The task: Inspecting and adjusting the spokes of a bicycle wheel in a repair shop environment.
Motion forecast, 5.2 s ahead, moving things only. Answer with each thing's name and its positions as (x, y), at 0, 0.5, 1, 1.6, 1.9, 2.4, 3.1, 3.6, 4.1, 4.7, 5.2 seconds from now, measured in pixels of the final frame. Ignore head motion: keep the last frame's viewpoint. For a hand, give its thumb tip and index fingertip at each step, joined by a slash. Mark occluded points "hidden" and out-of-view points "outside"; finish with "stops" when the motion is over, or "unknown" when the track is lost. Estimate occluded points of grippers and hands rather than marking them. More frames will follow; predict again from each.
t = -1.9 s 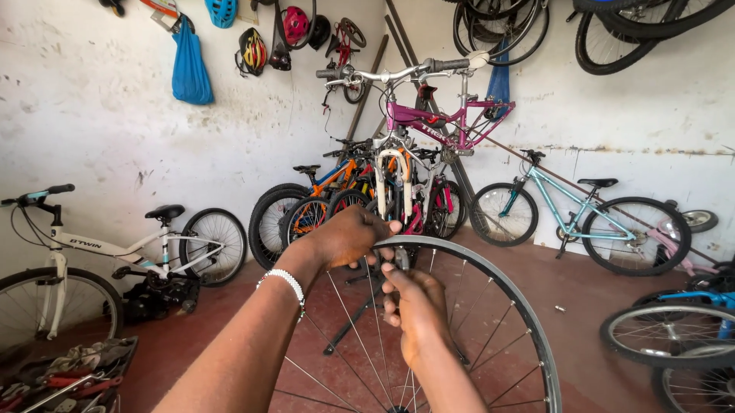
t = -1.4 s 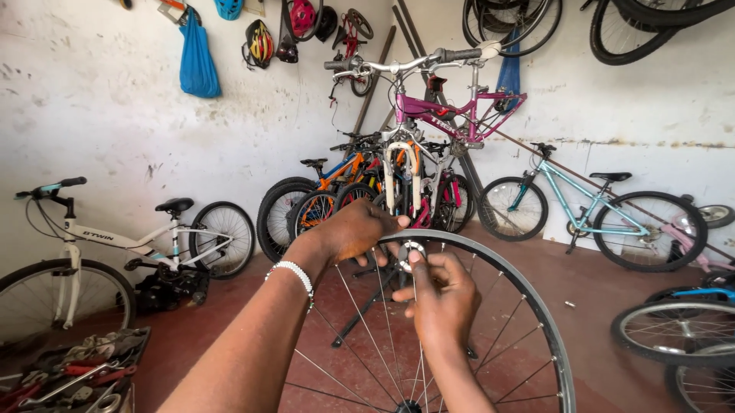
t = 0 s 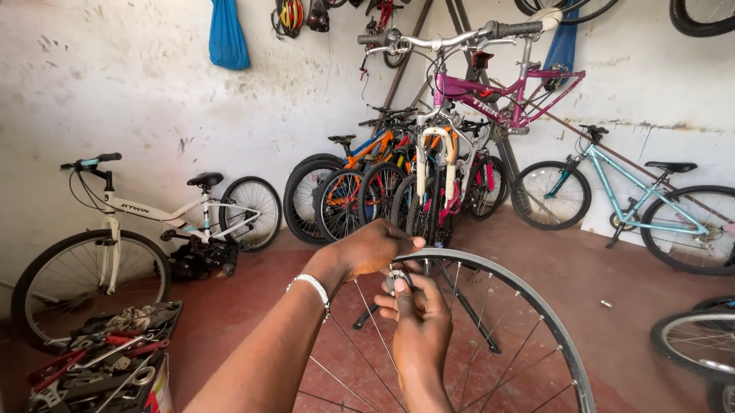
bicycle wheel with bare silver rim: (434, 360) (436, 358) (440, 351) (449, 361) (445, 358) (439, 359) (439, 359) (444, 355) stops
round metal spoke wrench: (399, 281) (397, 276) (411, 266) (454, 268) (442, 265) (443, 265) (438, 264) (431, 262) (437, 264) (434, 262) (437, 268)
left hand: (422, 242)/(414, 266) (423, 239)/(413, 260) (418, 235)/(396, 263) (466, 239)/(446, 257) (457, 238)/(433, 260) (451, 239)/(435, 257) (442, 236)/(432, 260) (439, 239)/(434, 252) (440, 237)/(436, 254) (436, 237)/(433, 247) (433, 239)/(431, 252)
right hand: (399, 285)/(397, 275) (401, 282)/(398, 276) (416, 277)/(410, 269) (467, 280)/(445, 269) (439, 277)/(436, 266) (428, 277)/(432, 268) (429, 275)/(425, 269) (425, 280)/(437, 276) (431, 274)/(423, 273) (431, 274)/(439, 271) (433, 284)/(442, 281)

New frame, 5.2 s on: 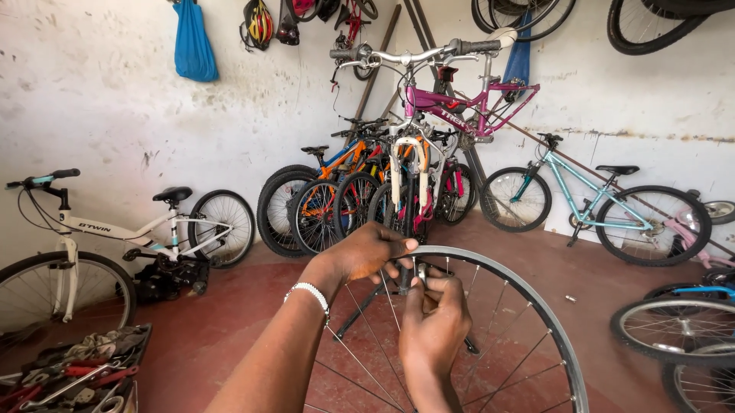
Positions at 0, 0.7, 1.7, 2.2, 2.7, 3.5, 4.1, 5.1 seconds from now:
round metal spoke wrench: (419, 273) (384, 281) (379, 280) (378, 272) (390, 279) (452, 280) (416, 278) (420, 272)
left hand: (414, 245)/(413, 257) (414, 246)/(411, 258) (408, 244)/(408, 260) (404, 243)/(408, 253) (387, 261)/(400, 244) (436, 242)/(439, 254) (406, 262)/(439, 250) (420, 252)/(435, 252)
right hand: (416, 288)/(425, 285) (396, 278)/(389, 278) (371, 291)/(376, 290) (377, 282)/(374, 289) (375, 285)/(370, 286) (456, 281)/(460, 281) (426, 280)/(426, 273) (423, 282)/(421, 275)

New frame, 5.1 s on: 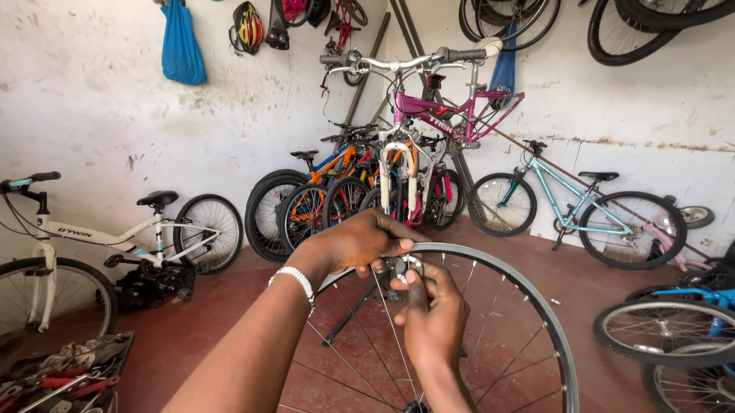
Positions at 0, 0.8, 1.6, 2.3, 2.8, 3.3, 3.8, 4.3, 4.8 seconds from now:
right hand: (412, 278)/(411, 271) (416, 269)/(429, 271) (403, 279)/(418, 285) (416, 282)/(424, 272) (422, 281)/(414, 268) (422, 280)/(413, 268) (436, 269)/(416, 268) (412, 271)/(407, 285) (414, 279)/(408, 277)

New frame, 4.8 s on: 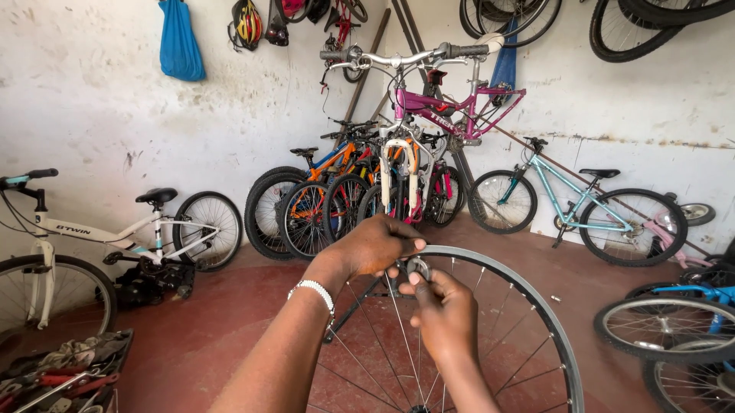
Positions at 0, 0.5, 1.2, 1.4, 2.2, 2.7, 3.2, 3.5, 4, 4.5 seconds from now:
right hand: (415, 282)/(409, 281) (421, 290)/(428, 276) (429, 269)/(411, 264) (433, 267)/(414, 264) (434, 273)/(416, 265) (431, 272)/(421, 266) (412, 273)/(410, 267) (415, 270)/(404, 269) (397, 276)/(402, 266) (420, 267)/(403, 274)

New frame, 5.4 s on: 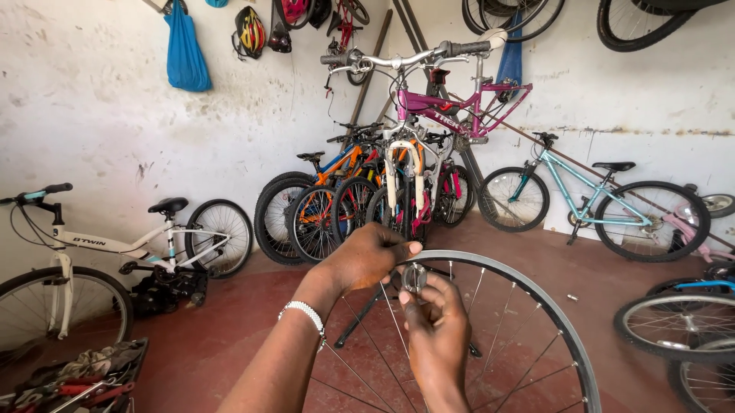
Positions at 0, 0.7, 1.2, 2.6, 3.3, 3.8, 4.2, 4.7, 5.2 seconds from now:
bicycle wheel with bare silver rim: (439, 360) (432, 363) (431, 367) (433, 363) (435, 365) (432, 352) (427, 355) (428, 362) (422, 364)
round metal spoke wrench: (413, 278) (407, 277) (405, 276) (384, 293) (382, 294) (397, 278) (434, 276) (437, 275) (438, 272)
left hand: (417, 248)/(410, 269) (393, 281)/(399, 272) (389, 276)/(405, 263) (401, 253)/(413, 252) (401, 256)/(414, 254) (371, 264)/(381, 260) (411, 249)/(431, 250) (421, 251)/(436, 251) (420, 251)/(435, 250)
right hand: (403, 301)/(421, 276) (404, 293)/(422, 283) (400, 297)/(412, 285) (389, 302)/(393, 295) (393, 292)/(380, 291) (409, 281)/(401, 276) (445, 278)/(437, 277) (449, 278)/(443, 277) (429, 276)/(424, 285)

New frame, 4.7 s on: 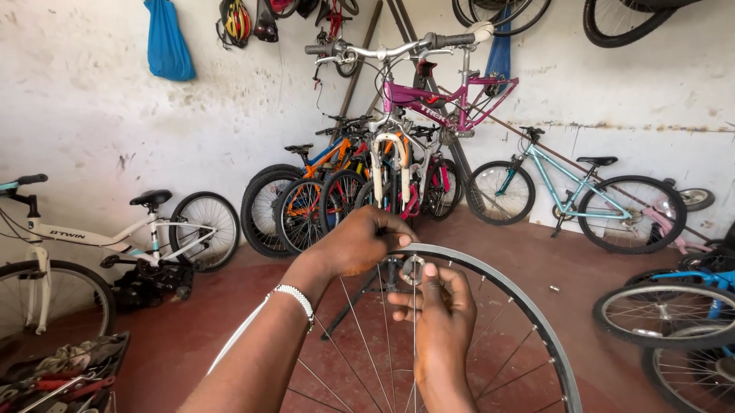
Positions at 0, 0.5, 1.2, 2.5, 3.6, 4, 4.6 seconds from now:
round metal spoke wrench: (415, 270) (416, 267) (415, 263) (413, 265) (415, 270) (426, 280) (428, 279)
left hand: (399, 245)/(413, 246) (397, 246)/(413, 245) (404, 242)/(411, 250) (402, 240)/(412, 247) (380, 253)/(405, 243) (400, 257)/(423, 256) (402, 256)/(428, 253)
right hand: (426, 273)/(421, 272) (406, 271)/(402, 280) (415, 279)/(413, 283) (407, 281)/(407, 286) (412, 280)/(419, 280) (431, 281)/(424, 288) (430, 282)/(424, 278)

